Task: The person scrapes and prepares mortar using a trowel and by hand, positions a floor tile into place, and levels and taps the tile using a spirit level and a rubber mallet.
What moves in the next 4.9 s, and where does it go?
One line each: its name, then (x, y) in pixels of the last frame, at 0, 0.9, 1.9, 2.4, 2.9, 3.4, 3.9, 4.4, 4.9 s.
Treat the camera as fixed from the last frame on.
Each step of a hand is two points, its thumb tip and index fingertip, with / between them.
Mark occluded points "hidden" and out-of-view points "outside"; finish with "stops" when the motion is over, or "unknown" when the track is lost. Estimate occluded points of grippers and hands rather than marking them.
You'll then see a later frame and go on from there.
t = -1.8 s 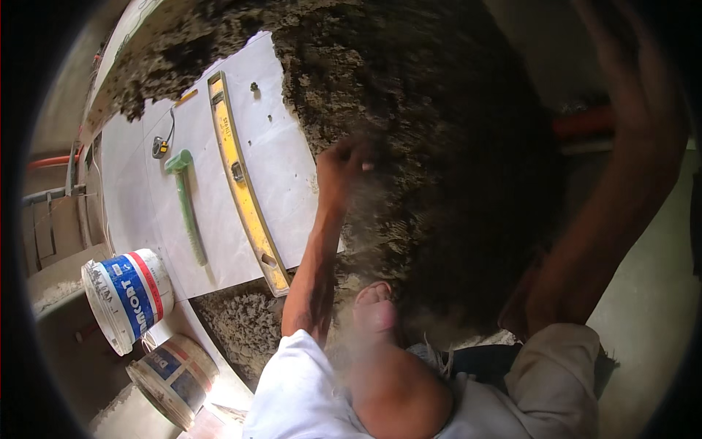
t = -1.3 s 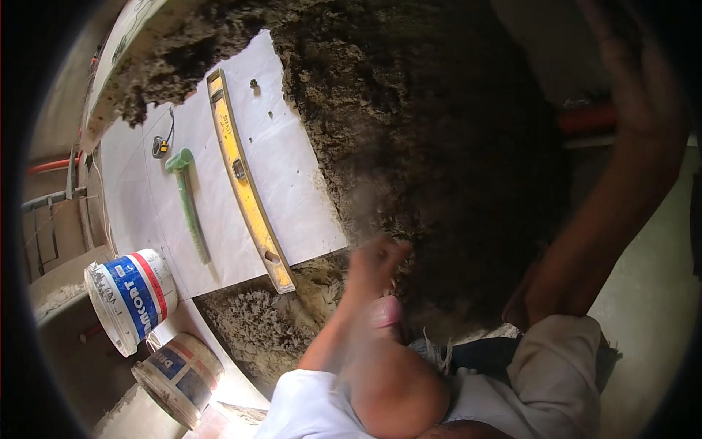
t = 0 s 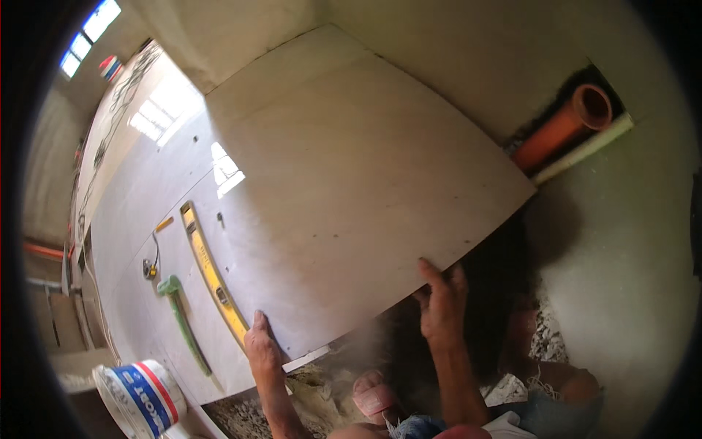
large light grey floor tile: (356, 198) (361, 208) (365, 183) (371, 218) (369, 201) (322, 203) (336, 186) (356, 195) (356, 186)
left hand: (260, 307)/(283, 310) (308, 325)/(322, 330) (344, 307)/(352, 316) (310, 315)/(327, 332) (327, 307)/(324, 327) (309, 349)/(291, 336) (340, 289)/(301, 272) (337, 281)/(300, 255) (340, 285)/(301, 261)
right hand: (426, 265)/(438, 248) (446, 280)/(452, 268) (488, 246)/(478, 243) (462, 267)/(455, 263) (474, 276)/(477, 273) (328, 273)/(319, 239) (427, 237)/(422, 202) (425, 245)/(408, 207) (414, 229)/(408, 192)

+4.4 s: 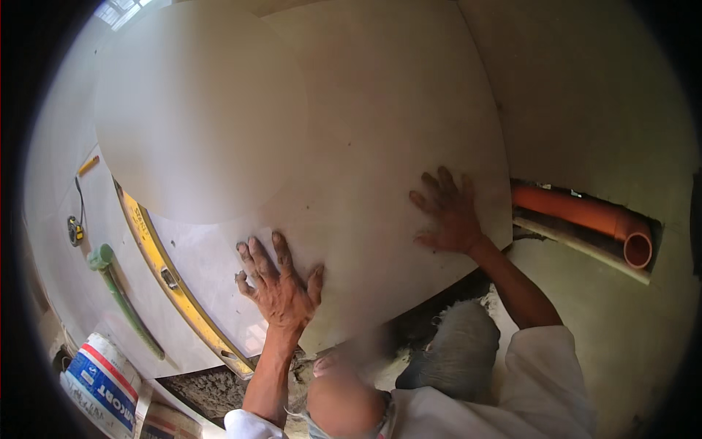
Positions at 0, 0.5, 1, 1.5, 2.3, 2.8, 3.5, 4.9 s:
large light grey floor tile: (356, 159) (355, 149) (346, 134) (346, 124) (356, 158) (361, 161) (354, 154) (352, 149)
left hand: (315, 268)/(273, 234) (316, 269)/(271, 238) (294, 147)/(240, 107) (287, 115)/(231, 82) (273, 80)/(221, 66) (268, 239)/(238, 229) (242, 210)/(221, 194) (271, 27)/(240, 12)
right hand: (418, 237)/(414, 191) (415, 222)/(422, 175) (352, 95)/(364, 51) (350, 103)/(368, 69) (394, 177)/(424, 149) (452, 250)/(482, 241) (451, 240)/(486, 235) (459, 262)/(476, 251)

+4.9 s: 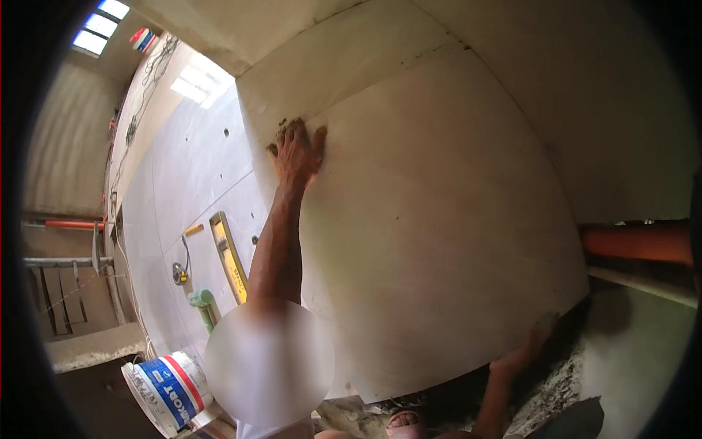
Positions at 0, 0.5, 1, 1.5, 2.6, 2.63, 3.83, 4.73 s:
large light grey floor tile: (422, 225) (422, 225) (423, 229) (426, 243) stops
green rubber mallet: (206, 314) (206, 314) (206, 314) (206, 314) (221, 322) stops
left hand: (324, 129)/(296, 117) (321, 127)/(294, 119) (372, 367)/(364, 352) (317, 438)/(325, 418) (241, 345)/(239, 341) (242, 348)/(241, 343) (252, 346)/(253, 344) (247, 345)/(247, 340)
right hand: (530, 328)/(551, 313) (525, 318)/(548, 307) (459, 308)/(467, 279) outside (407, 166)/(428, 129) (408, 161)/(431, 125) (430, 202)/(441, 161) (403, 190)/(435, 159)

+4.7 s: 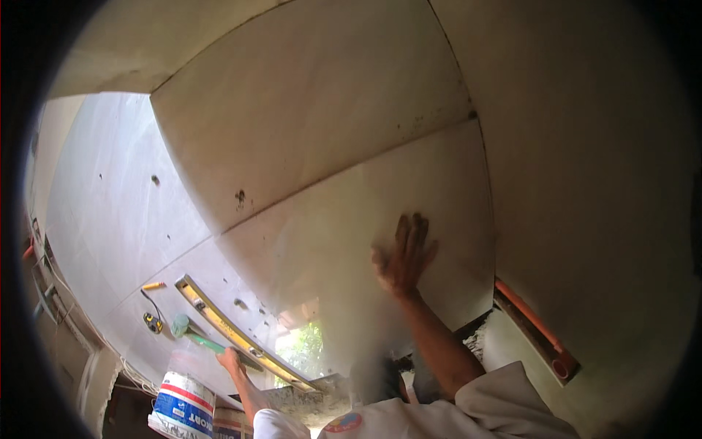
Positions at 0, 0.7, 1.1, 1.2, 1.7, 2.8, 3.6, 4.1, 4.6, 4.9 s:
green rubber mallet: (206, 344) (318, 381) (397, 301) (404, 313) (317, 325) (321, 306) (336, 304) (333, 295) (326, 297) (322, 296)
left hand: (229, 347)/(225, 342) (322, 380)/(309, 374) (401, 292)/(391, 291) (404, 304)/(396, 305) (315, 323)/(297, 326) (316, 313)/(299, 316) (327, 316)/(311, 311) (329, 308)/(300, 291) (327, 304)/(301, 298) (326, 302)/(300, 294)
right hand: (372, 246)/(402, 216) (413, 269)/(427, 246) (439, 303)/(463, 282) (435, 309)/(460, 289) (426, 301)/(444, 281) (414, 216)/(438, 179) (428, 210)/(452, 179) (425, 205)/(447, 172) (427, 203)/(447, 173) (429, 200)/(453, 174)

